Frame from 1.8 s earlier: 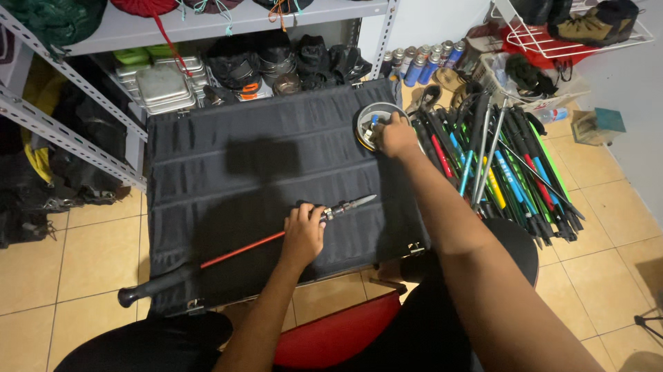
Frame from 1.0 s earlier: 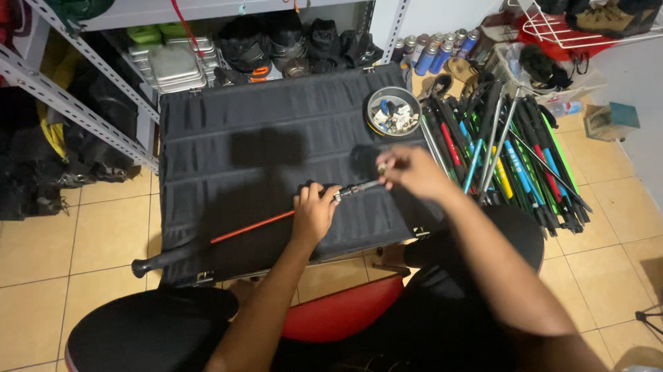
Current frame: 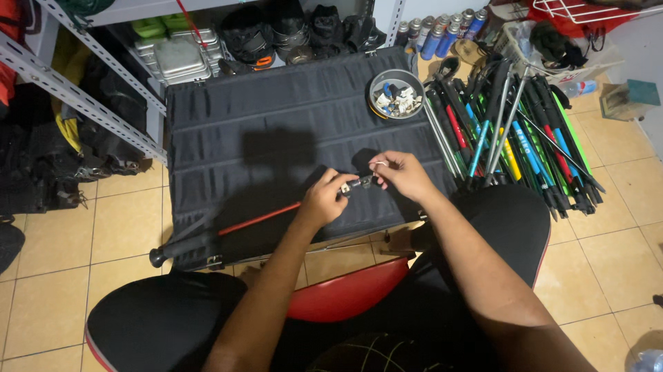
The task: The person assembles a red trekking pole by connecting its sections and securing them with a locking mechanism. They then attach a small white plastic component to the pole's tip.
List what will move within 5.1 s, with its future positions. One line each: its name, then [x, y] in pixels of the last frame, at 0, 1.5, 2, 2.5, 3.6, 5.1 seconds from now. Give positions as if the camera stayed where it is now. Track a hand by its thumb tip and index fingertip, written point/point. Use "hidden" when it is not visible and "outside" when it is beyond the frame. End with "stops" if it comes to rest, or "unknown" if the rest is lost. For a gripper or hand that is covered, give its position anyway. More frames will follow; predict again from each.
small white plastic lock lever: [380, 163] [368, 180] [366, 173] [366, 176] [366, 177] [361, 169]
right hand: [373, 169]/[369, 164] [372, 181]/[368, 181] [365, 183]/[354, 164] [367, 183]/[372, 179] [400, 115]/[399, 111] [394, 114]/[402, 111]

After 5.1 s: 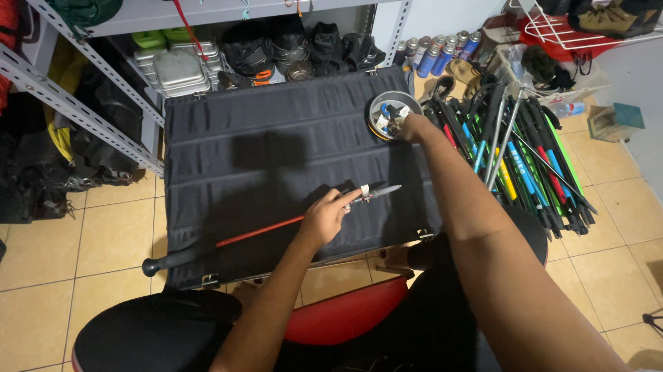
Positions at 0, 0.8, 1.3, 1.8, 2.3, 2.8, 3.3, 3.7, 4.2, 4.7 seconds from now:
small thumb nut: hidden [388, 192] [373, 201] [370, 200] [370, 198] [369, 197] [368, 197] hidden hidden hidden
right hand: [395, 132]/[403, 130] [389, 195]/[388, 179] [370, 208]/[371, 199] [371, 203]/[372, 198] [376, 201]/[373, 199] [372, 200]/[367, 201] [368, 199]/[363, 202] [376, 192]/[360, 202] stops

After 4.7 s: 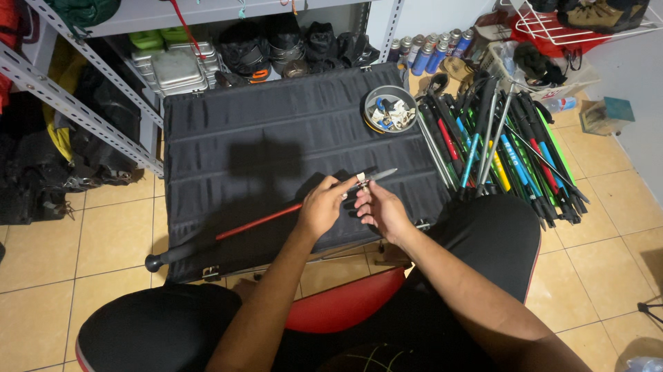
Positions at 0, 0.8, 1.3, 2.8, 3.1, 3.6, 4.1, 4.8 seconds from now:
right hand: [371, 182]/[359, 194] [370, 181]/[358, 195] [363, 188]/[362, 198] [357, 191]/[363, 192] [366, 182]/[358, 190] [358, 190]/[361, 191] [364, 186]/[359, 194] [362, 185]/[358, 192]

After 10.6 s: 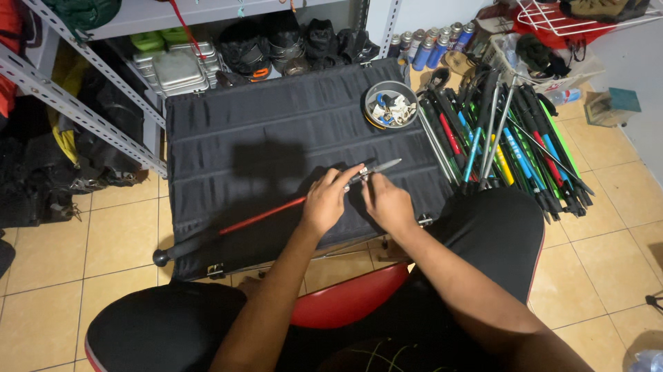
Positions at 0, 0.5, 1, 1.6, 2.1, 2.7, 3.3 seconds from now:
small white plastic lock lever: [364, 170] [364, 169] [362, 169] [363, 171] [368, 181] [366, 182] [379, 172]
left hand: [343, 190]/[360, 167] [345, 190]/[361, 168] [344, 189]/[359, 165] [344, 194]/[355, 171] [361, 194]/[363, 176] [357, 196]/[361, 176] [325, 206]/[316, 198]
right hand: [366, 187]/[374, 185] [366, 184]/[369, 185] [368, 175]/[357, 181] [364, 181]/[370, 191] [376, 166]/[377, 181] [374, 169]/[376, 182] [389, 158]/[386, 170]

